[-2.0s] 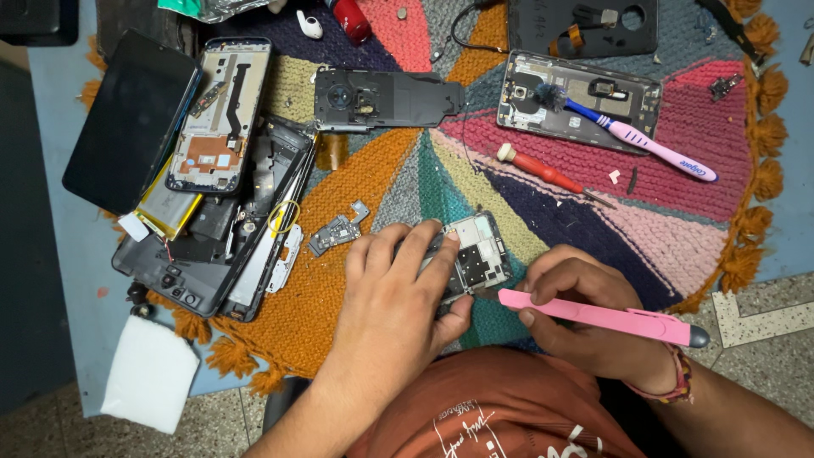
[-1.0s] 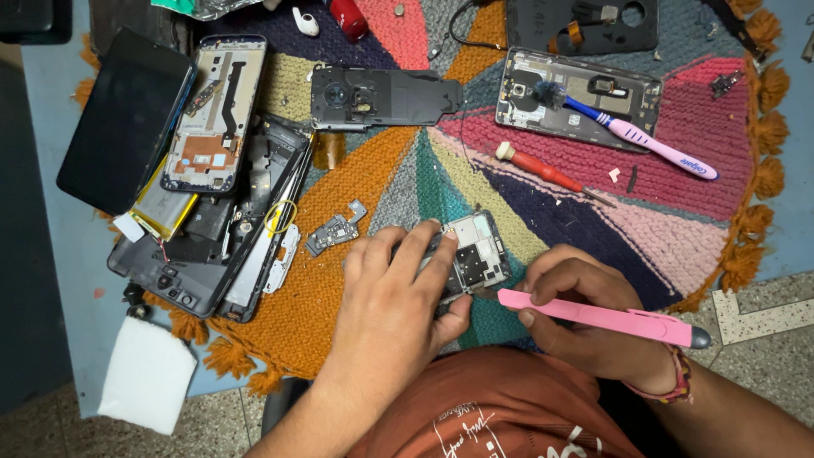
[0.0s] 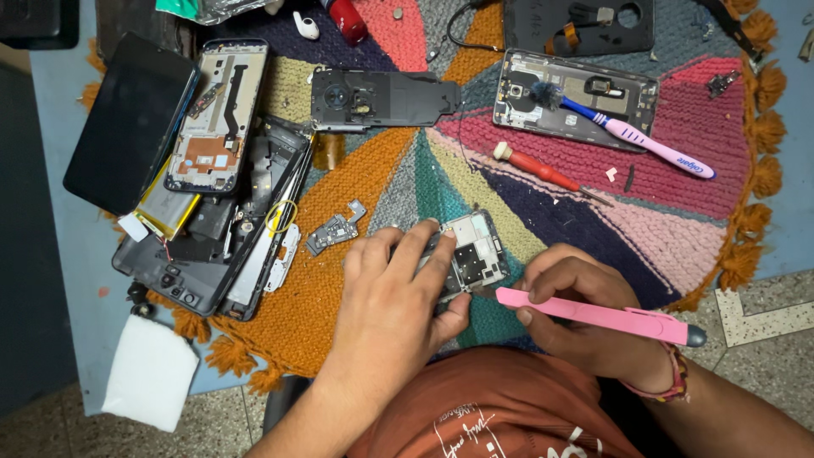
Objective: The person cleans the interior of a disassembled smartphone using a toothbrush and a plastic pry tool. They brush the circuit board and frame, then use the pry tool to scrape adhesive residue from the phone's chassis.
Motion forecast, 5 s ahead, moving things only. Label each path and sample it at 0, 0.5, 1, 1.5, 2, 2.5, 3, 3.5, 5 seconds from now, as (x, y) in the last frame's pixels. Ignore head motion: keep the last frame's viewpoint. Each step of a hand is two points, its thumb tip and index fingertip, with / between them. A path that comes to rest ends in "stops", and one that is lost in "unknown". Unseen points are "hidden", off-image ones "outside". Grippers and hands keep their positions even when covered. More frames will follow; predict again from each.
pink utility knife: (599, 316) (599, 317) (599, 316) (599, 316) (598, 316) (604, 301) (568, 268) (555, 272) (624, 173)
bare silver phone chassis: (454, 262) (453, 263) (453, 263) (453, 262) (451, 262) (446, 263) (439, 262) (437, 262) (424, 267)
left hand: (460, 301)/(446, 238) (459, 302)/(445, 238) (461, 299)/(444, 237) (461, 302)/(445, 237) (460, 300)/(445, 237) (458, 303)/(432, 216) (469, 328)/(435, 247) (472, 326)/(437, 243) (419, 333)/(404, 293)
right hand: (520, 312)/(539, 300) (519, 312)/(537, 300) (520, 311)/(538, 298) (520, 311)/(537, 299) (518, 310)/(536, 297) (527, 300)/(541, 289) (501, 263)/(515, 245) (494, 264)/(504, 251) (558, 209)/(565, 167)

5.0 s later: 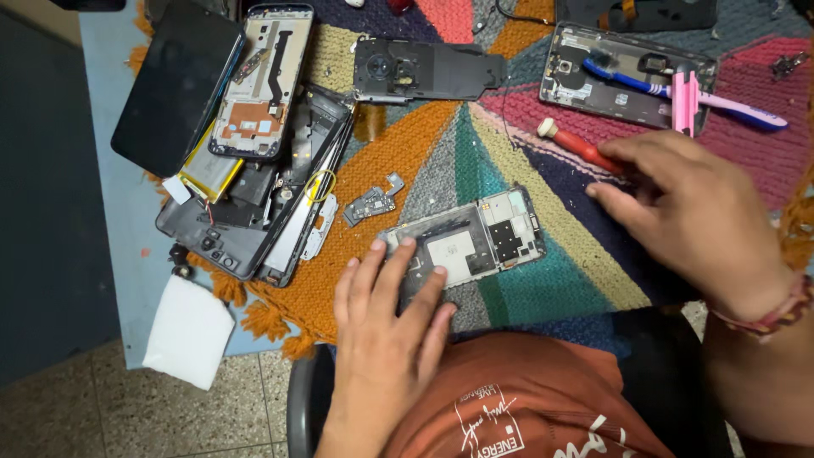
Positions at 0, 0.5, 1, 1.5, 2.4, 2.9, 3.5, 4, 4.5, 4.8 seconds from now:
pink utility knife: (684, 112) (684, 112) (684, 112) (684, 112) (684, 112) (684, 112) (684, 112) (684, 112) (681, 149) (689, 136)
red-handled screwdriver: (590, 153) (662, 275) (575, 281) (563, 288) (587, 298) (562, 314) (584, 295) (579, 216) (559, 210) (559, 210)
bare silver phone chassis: (460, 246) (463, 250) (482, 235) (477, 226) (446, 204) stops
small circuit board: (370, 205) (370, 205) (370, 205) (370, 205) (370, 205) (370, 205) (370, 205) (370, 205) (368, 221) (383, 217)
left hand: (451, 312)/(439, 271) (480, 316)/(456, 267) (436, 319)/(390, 259) (459, 313)/(435, 278) (473, 298)/(468, 272) (466, 308)/(479, 259) (467, 301)/(469, 248) (471, 297)/(473, 250) (355, 249)/(344, 216) (371, 242)/(362, 215)
right hand: (604, 194)/(616, 151) (608, 263)/(640, 255) (540, 280)/(553, 271) (524, 270)/(547, 264) (547, 288)/(564, 282) (523, 299)/(539, 299) (543, 287)/(558, 279) (573, 239)/(589, 207) (660, 166)/(687, 148) (673, 159)/(697, 140)

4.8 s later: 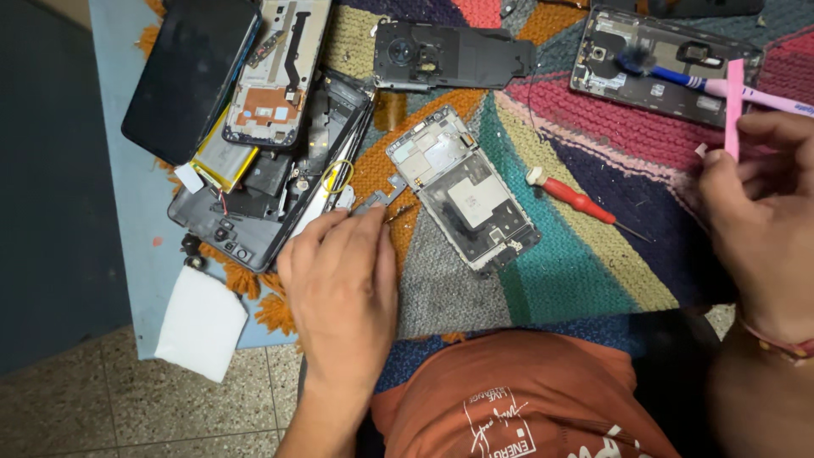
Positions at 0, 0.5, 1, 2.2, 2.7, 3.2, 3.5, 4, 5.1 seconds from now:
pink utility knife: (733, 130) (651, 164) (653, 172) stops
pink and blue toothbrush: (722, 88) (722, 88) (747, 95) (553, 252) (561, 241) (558, 244) (548, 261) stops
small circuit board: (397, 212) (477, 208) (474, 203) (470, 202) (468, 202) (471, 202) (474, 200) (476, 198) (481, 199)
left hand: (383, 235)/(374, 207) (461, 237)/(454, 218) (476, 261)/(461, 223) stops
right hand: (707, 154)/(736, 134) (654, 172)/(676, 144) (734, 125)/(737, 104) (577, 291)/(545, 260) (581, 291)/(541, 246) (584, 286)/(537, 245) (582, 290)/(536, 244) (586, 284)/(537, 244) (579, 290)/(532, 246)

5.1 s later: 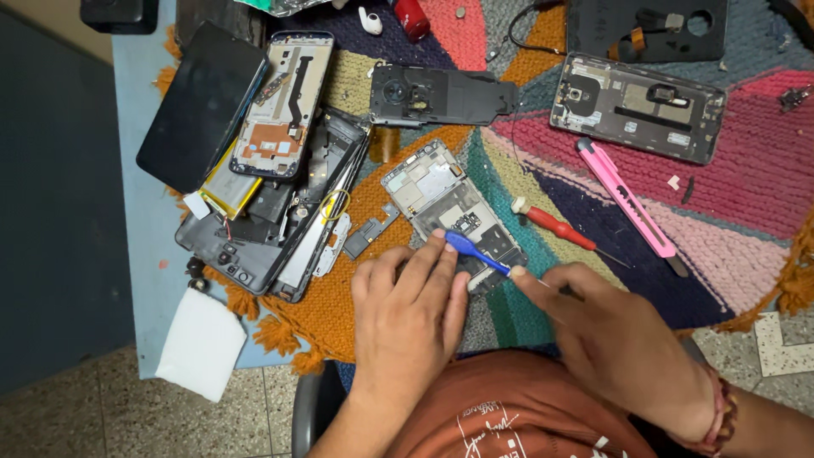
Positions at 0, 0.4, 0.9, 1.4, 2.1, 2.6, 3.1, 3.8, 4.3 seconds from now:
red-handled screwdriver: (566, 232) (566, 232) (566, 232) (566, 232) (566, 232) (562, 230) (558, 228) (563, 291) (556, 288)
pink and blue toothbrush: (532, 280) (536, 267) (533, 274) (530, 283) (531, 285) (566, 237) (586, 199) stops
left hand: (463, 279)/(449, 246) (462, 278)/(449, 245) (461, 280)/(448, 246) (461, 281)/(447, 245) (461, 280)/(448, 246) (459, 282)/(447, 247) (465, 286)/(458, 259) (477, 275)/(470, 242) (476, 276)/(472, 243)
right hand: (564, 309)/(518, 267) (569, 305)/(521, 266) (567, 306)/(520, 264) (562, 309)/(516, 264) (563, 316)/(519, 269) (592, 272)/(567, 226) (572, 254)/(574, 214) (527, 284)/(541, 279) (516, 278)/(531, 275)

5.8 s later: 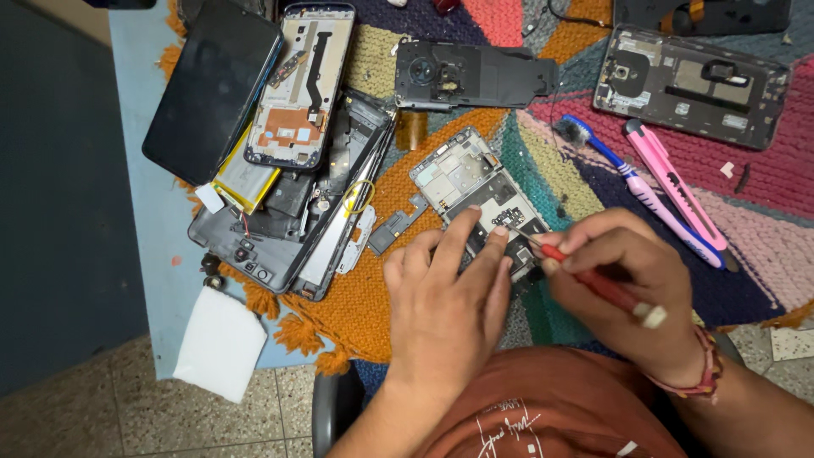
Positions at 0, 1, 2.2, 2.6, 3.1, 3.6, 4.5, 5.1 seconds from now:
red-handled screwdriver: (595, 281) (621, 326) (632, 281) (637, 289) (622, 352) (594, 304) (750, 248) (573, 227)
small circuit board: (506, 220) (529, 279) (551, 266) (547, 286) (550, 287) (550, 243) (509, 224) (506, 232)
left hand: (505, 269)/(501, 234) (515, 311)/(526, 301) (517, 307)/(505, 281) (539, 313)/(526, 277) (520, 314)/(520, 277) (513, 315)/(517, 282) (544, 311)/(511, 244) (539, 309)/(511, 252)
right hand: (554, 272)/(572, 270) (563, 300)/(553, 276) (578, 275)/(576, 260) (575, 295)/(568, 270) (589, 323)/(572, 291) (565, 269)/(559, 253) (688, 206)/(671, 236) (644, 201)/(654, 172)

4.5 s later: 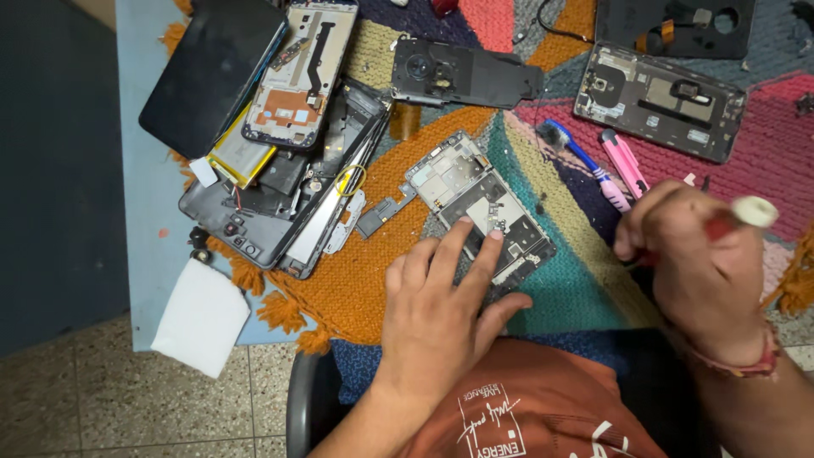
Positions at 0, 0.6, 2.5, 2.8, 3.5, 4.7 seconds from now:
red-handled screwdriver: (706, 233) (557, 214) (557, 214) (557, 214) (557, 214) hidden
pink and blue toothbrush: (612, 190) (618, 181) (581, 167) stops
phone screen in plastic bag with green tape: hidden hidden hidden outside (506, 274) (481, 251)
left hand: (526, 304)/(498, 239) (522, 302)/(498, 247) (501, 294)/(486, 252) (466, 290)/(419, 204) (387, 266)/(411, 221) (369, 251)/(377, 226)
right hand: (658, 208)/(642, 238) (619, 206)/(629, 178) unknown

